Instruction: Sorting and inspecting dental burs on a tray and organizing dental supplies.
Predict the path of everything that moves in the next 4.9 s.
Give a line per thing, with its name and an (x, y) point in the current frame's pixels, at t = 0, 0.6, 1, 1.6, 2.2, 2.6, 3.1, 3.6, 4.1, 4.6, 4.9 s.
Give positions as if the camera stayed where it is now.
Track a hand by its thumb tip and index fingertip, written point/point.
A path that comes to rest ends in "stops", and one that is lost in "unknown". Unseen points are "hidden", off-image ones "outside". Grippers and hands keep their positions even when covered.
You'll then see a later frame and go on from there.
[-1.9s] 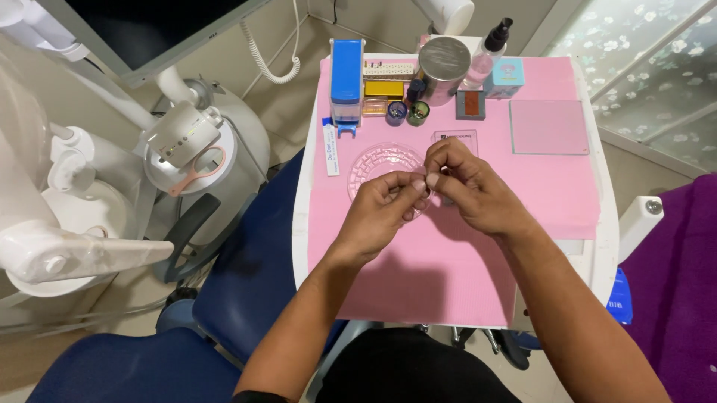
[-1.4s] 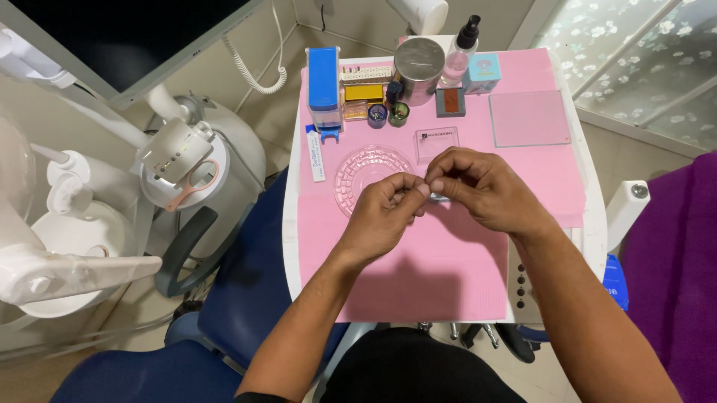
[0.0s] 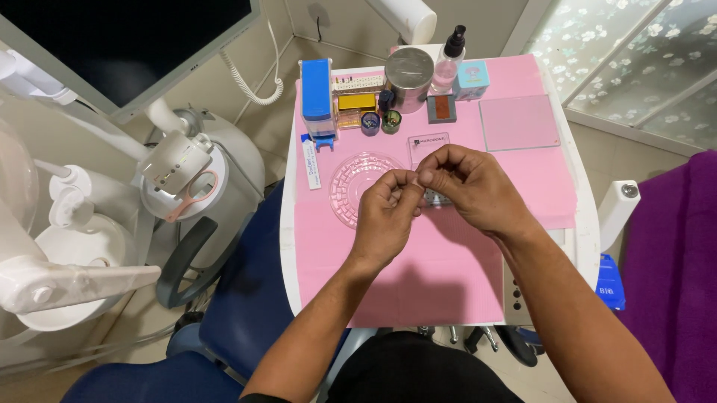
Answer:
small metal dental bur: (418, 179) (429, 178) (427, 176) (431, 178) (433, 176) (441, 175) (444, 173) (442, 170) (436, 180) (447, 175) hidden
left hand: (419, 182)/(422, 184) (422, 180)/(427, 183) (427, 183)/(431, 183) (426, 181)/(432, 185) (429, 180)/(434, 184) (436, 181)/(440, 188) (435, 182)/(440, 185) (425, 184)/(416, 171) (437, 215)/(416, 186) (431, 217)/(417, 188) (410, 220)/(386, 188)
right hand: (424, 174)/(420, 176) (435, 170)/(426, 173) (433, 172)/(427, 174) (436, 171)/(427, 174) (438, 169)/(430, 173) (446, 166)/(439, 173) (455, 164)/(443, 165) (451, 165)/(449, 161) (440, 174)/(442, 176) (451, 175)/(450, 174) (468, 188)/(444, 180)

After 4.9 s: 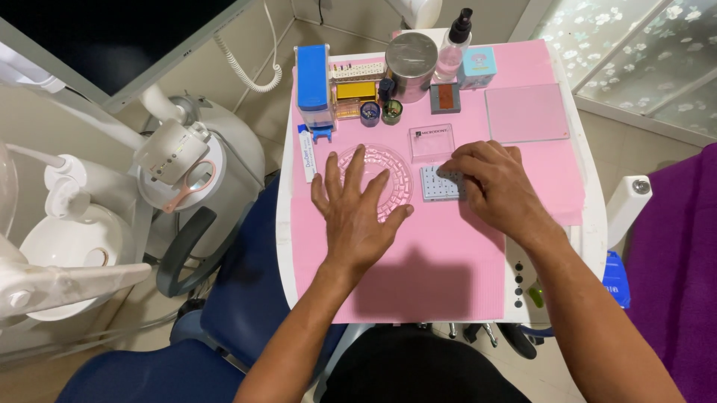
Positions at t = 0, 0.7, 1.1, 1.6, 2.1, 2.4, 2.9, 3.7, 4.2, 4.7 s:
small metal dental bur: (367, 191) (367, 191) (367, 191) (367, 193) (382, 188) (393, 184) (414, 177) (439, 181) (444, 180) (446, 180)
left hand: (409, 213)/(385, 178) (360, 199)/(354, 194) (354, 200)/(354, 192) (348, 199)/(351, 189) (369, 197)/(367, 189) (381, 186)/(378, 182) (408, 181)/(414, 187) (433, 180)/(439, 188) (427, 176)/(441, 190) (435, 182)/(446, 196)
right hand: (469, 179)/(445, 172) (443, 170)/(441, 163) (381, 194)/(378, 187) (375, 189)/(384, 186) (383, 190)/(389, 184) (383, 190)/(391, 179) (420, 180)/(418, 174) (450, 170)/(445, 176) (454, 171)/(449, 169) (454, 178)/(448, 169)

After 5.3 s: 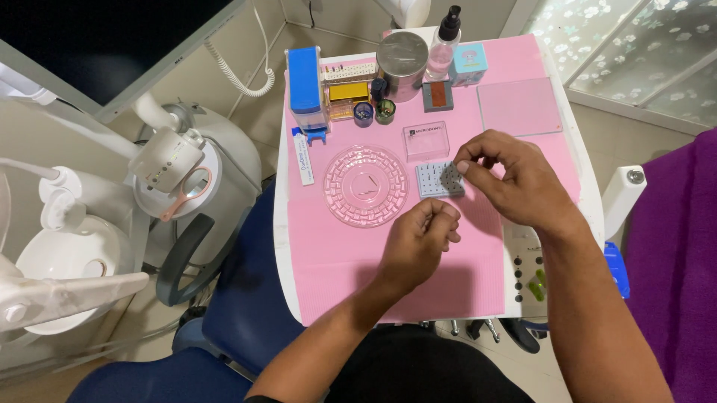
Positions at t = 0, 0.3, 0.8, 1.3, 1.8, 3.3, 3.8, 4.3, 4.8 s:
left hand: (451, 214)/(457, 222) (436, 217)/(425, 196) (430, 206)/(417, 189) (426, 202)/(416, 188) (426, 200)/(415, 189) (357, 194)/(351, 194) (358, 202)/(354, 195) (355, 197)/(351, 195) (355, 196)/(350, 196)
right hand: (461, 165)/(460, 164) (449, 160)/(445, 154) (444, 159)/(446, 155) (447, 168)/(441, 159) (452, 162)/(442, 157) (392, 192)/(387, 183) (394, 186)/(387, 179) (381, 193)/(375, 194) (376, 198)/(369, 195)

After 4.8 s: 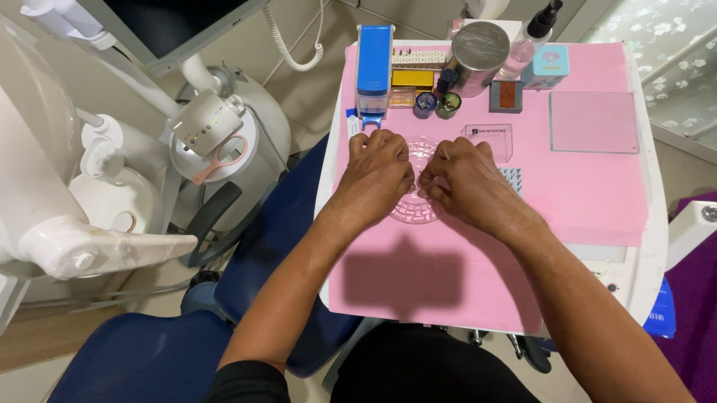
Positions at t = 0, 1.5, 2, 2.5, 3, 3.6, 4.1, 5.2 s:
small metal dental bur: (417, 188) (473, 171) (488, 170) (492, 177) (521, 162) (515, 166) (501, 167) hidden
left hand: (411, 182)/(404, 182) (462, 170)/(472, 181) (474, 170)/(492, 172) (486, 181)/(491, 187) (509, 160)/(511, 171) (504, 165)/(507, 178) (439, 141)/(438, 143) (394, 146)/(395, 145)
right hand: (433, 188)/(426, 184) (482, 169)/(473, 164) (501, 166)/(490, 163) (500, 181)/(496, 176) (557, 150)/(547, 148) (528, 163)/(517, 164) (505, 171)/(507, 169) (523, 179)/(509, 174)

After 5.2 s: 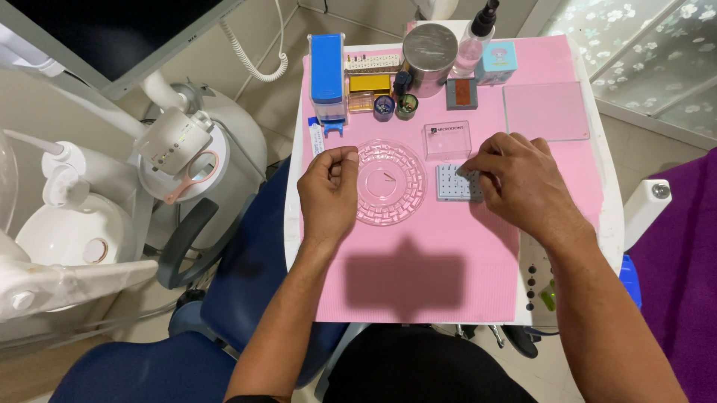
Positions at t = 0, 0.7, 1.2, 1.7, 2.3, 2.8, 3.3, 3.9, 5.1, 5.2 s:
small metal dental bur: (389, 176) (389, 176) (389, 176) (389, 176) hidden hidden hidden hidden (416, 163) (414, 155)
left hand: (354, 156)/(356, 154) (378, 178)/(381, 172) (372, 187)/(369, 179) (375, 176)/(375, 182) (380, 182)/(373, 178) (385, 188)/(376, 181) (383, 171)/(379, 171) (382, 170)/(379, 164) (409, 164)/(413, 169) (405, 162)/(414, 164)
right hand: (483, 178)/(470, 174) (399, 184)/(399, 180) (383, 177)/(392, 178) (401, 177)/(398, 172) (397, 170)/(392, 166) (399, 168)/(393, 163) (403, 169)/(398, 165) (404, 166)/(399, 154) (424, 167)/(426, 156) (452, 143)/(463, 129)

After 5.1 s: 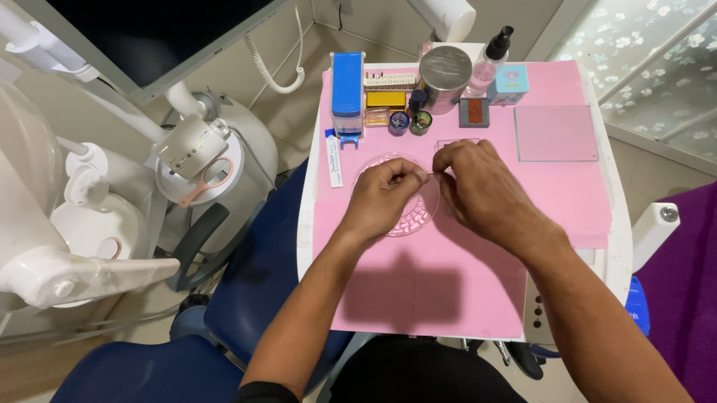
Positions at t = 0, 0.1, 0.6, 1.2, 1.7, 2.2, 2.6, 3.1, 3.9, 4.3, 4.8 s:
small metal dental bur: (430, 174) (428, 166) (443, 183) (458, 186) (469, 186) (474, 186) (474, 187) (475, 192) (469, 188) (467, 187) hidden
left hand: (423, 175)/(426, 179) (420, 172)/(428, 175) (432, 187)/(448, 188) (448, 190)/(463, 193) (446, 191)/(460, 197) (455, 192)/(473, 196) (464, 190)/(475, 197) (462, 193)/(470, 199) (395, 168)/(400, 153) (388, 167)/(392, 153) (374, 167)/(379, 153)
right hand: (439, 178)/(442, 167) (467, 156)/(478, 143) (462, 182)/(449, 178) (468, 185)/(461, 181) (483, 183)/(477, 175) (484, 180)/(477, 182) (483, 184)/(476, 185) (485, 188)/(480, 188) (473, 187)/(474, 183) (471, 186)/(472, 182) (489, 192)/(472, 188)

